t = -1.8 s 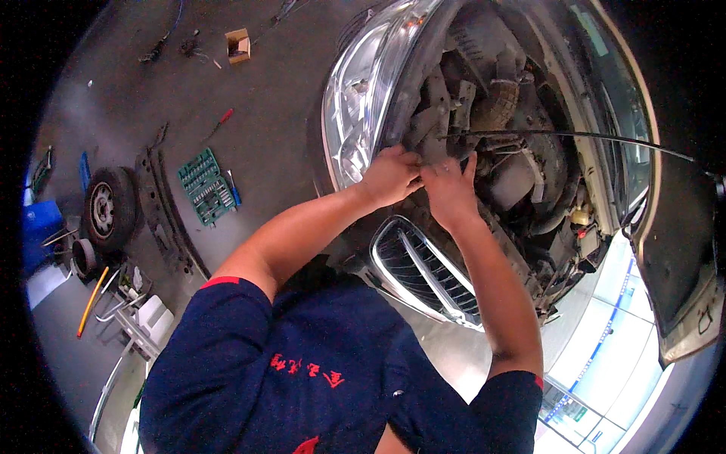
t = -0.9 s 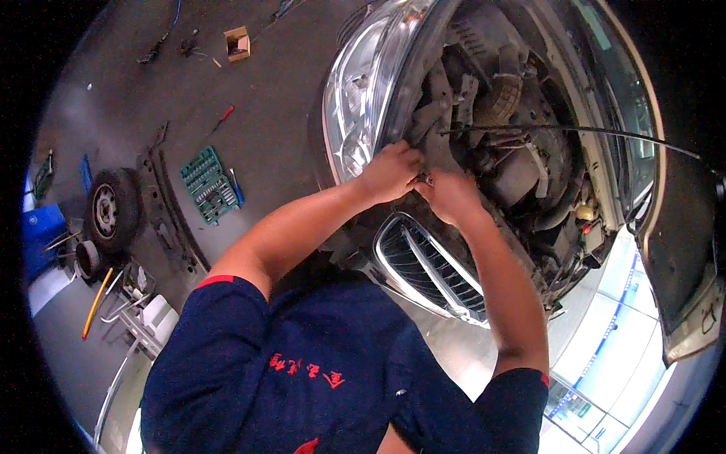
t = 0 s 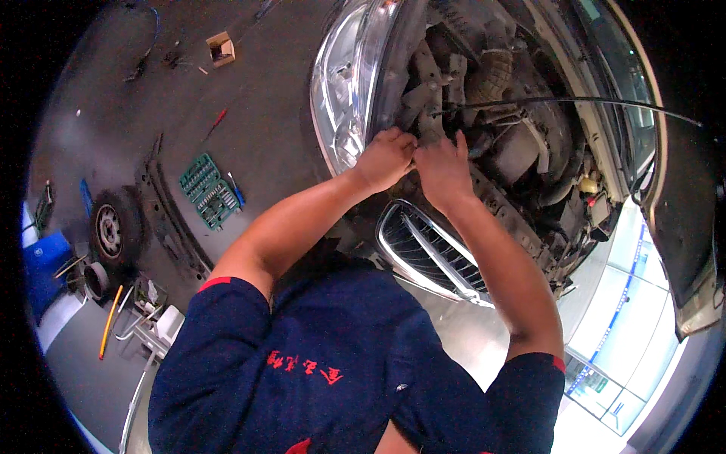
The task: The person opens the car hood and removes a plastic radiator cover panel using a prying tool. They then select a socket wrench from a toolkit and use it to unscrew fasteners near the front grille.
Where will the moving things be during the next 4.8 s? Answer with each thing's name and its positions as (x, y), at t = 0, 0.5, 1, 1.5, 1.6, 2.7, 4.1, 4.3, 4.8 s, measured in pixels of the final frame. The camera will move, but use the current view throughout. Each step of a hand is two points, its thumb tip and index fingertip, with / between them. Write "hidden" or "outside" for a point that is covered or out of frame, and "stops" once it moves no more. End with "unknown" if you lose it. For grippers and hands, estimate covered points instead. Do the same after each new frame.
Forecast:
ratchet wrench with dark green grip: (419, 161) (418, 159) (426, 161) (435, 162) (436, 163) (431, 160) (430, 162) (428, 161) (423, 159)
right hand: (419, 166)/(424, 157) (422, 171)/(423, 168) (418, 170)/(425, 163) (425, 169)/(429, 160) (431, 167)/(438, 160) (421, 161)/(426, 151) (424, 169)/(432, 166) (421, 165)/(429, 157) (419, 163)/(429, 158)

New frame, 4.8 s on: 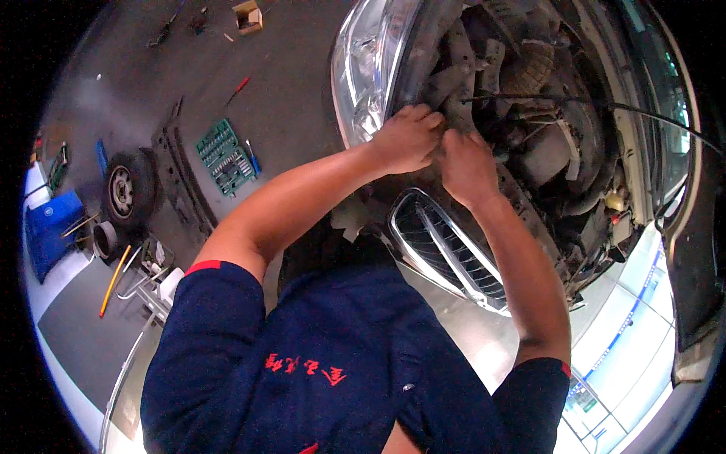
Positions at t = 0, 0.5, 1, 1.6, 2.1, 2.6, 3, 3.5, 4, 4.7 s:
ratchet wrench with dark green grip: (446, 146) (439, 143) (480, 175) (471, 196) (465, 209) (480, 211) (495, 205) (476, 189) (467, 192) (472, 188)
left hand: (429, 157)/(434, 136) (429, 154)/(432, 137) (430, 162)/(435, 149) (372, 205)/(379, 212) (461, 203)/(455, 193) (465, 208)/(446, 197) (464, 207)/(443, 198) (457, 208)/(442, 199) (390, 201)/(387, 197) (389, 209)/(399, 204)
right hand: (441, 150)/(452, 146) (437, 151)/(445, 145) (466, 178)/(471, 165) (467, 209)/(470, 206) (464, 217)/(460, 197) (479, 216)/(487, 197) (472, 197)/(468, 217) (464, 199)/(466, 206) (459, 201)/(471, 207) (466, 199)/(475, 206)

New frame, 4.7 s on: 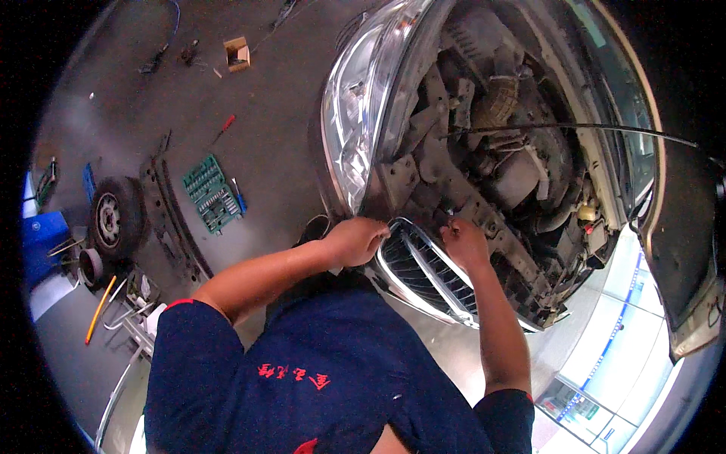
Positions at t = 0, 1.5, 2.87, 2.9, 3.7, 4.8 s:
ratchet wrench with dark green grip: (450, 217) (461, 218) (455, 217) (456, 217) (454, 219) (471, 226)
left hand: (377, 239)/(386, 235) (378, 237)/(385, 234) (433, 226)/(429, 227) (434, 225)/(431, 227) (430, 225)/(433, 227) (432, 226)/(442, 229)

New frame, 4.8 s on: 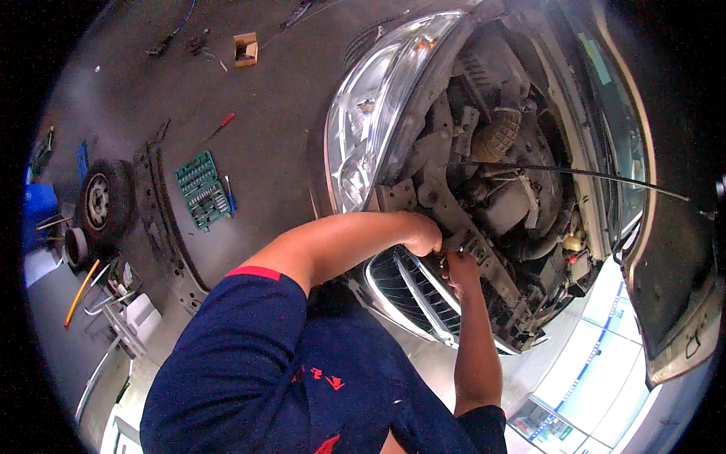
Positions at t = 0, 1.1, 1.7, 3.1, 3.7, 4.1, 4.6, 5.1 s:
ratchet wrench with dark green grip: (459, 250) (455, 243) (444, 262) (452, 263) (457, 261) (458, 255) (455, 255) (452, 257)
right hand: (446, 251)/(448, 255) (447, 248)/(456, 247) (439, 271)/(448, 261) (454, 267)/(448, 262) stops

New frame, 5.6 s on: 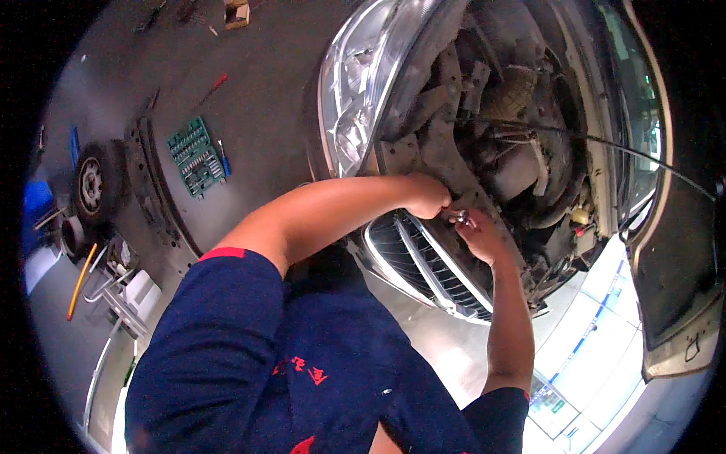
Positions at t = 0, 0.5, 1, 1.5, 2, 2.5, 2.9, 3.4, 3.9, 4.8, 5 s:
ratchet wrench with dark green grip: (466, 220) (444, 231) (328, 209) (207, 209) stops
chrome deep socket: (451, 217) (420, 234) (231, 270) (189, 251) (192, 266) (173, 272) (172, 265) (178, 245) (255, 299) (455, 318) hidden
black-handled socket driver: hidden hidden hidden hidden (190, 170) (195, 172) (188, 175) (162, 227) (295, 348) (502, 345) (532, 317)
left hand: (433, 207)/(436, 209) (408, 242)/(406, 230) (235, 274)/(236, 282) (190, 256)/(192, 261) (191, 270)/(190, 275) (174, 274)/(171, 272) (174, 267)/(170, 267) (178, 251)/(174, 250) (253, 304)/(250, 302) (436, 321)/(436, 312) (433, 266)/(439, 258)
right hand: (457, 224)/(452, 217) (446, 235)/(427, 241) (298, 229)/(298, 235) (251, 231)/(257, 229) (205, 186)/(209, 181) (207, 164)/(207, 161) (203, 178)/(204, 169) (191, 226)/(191, 226) (313, 332)/(309, 323) (503, 345)/(499, 332) (519, 317)/(519, 307)

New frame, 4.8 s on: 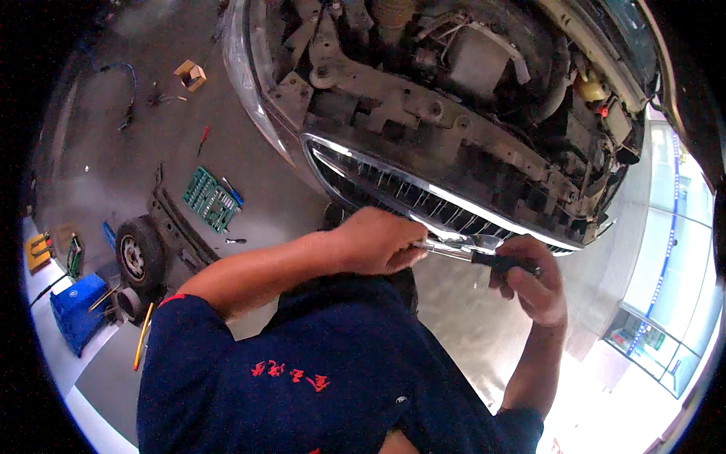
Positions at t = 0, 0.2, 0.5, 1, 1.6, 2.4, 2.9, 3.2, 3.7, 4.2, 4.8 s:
black-handled socket driver: (476, 258) (528, 201) (516, 178) (491, 177) (475, 186) (481, 175) (478, 179) (466, 184) (467, 181) (469, 176) (462, 175)
left hand: (410, 260)/(406, 247) (381, 191)/(387, 179) (336, 220)/(351, 210) (392, 175)/(408, 170) (354, 136)/(362, 129) (387, 214)/(398, 209) (404, 197)/(419, 190) (432, 173)/(433, 168) (441, 166)/(437, 163) (446, 160)/(439, 158) (449, 153)/(449, 150)
right hand: (508, 267)/(499, 249) (527, 220)/(523, 205) (497, 193)/(498, 179) (470, 190)/(481, 178) (465, 190)/(468, 180) (475, 195)/(483, 186) (479, 186)/(491, 177) (474, 188)/(477, 173) (473, 186)/(482, 174) (478, 183)/(479, 168) (472, 176)/(473, 164)

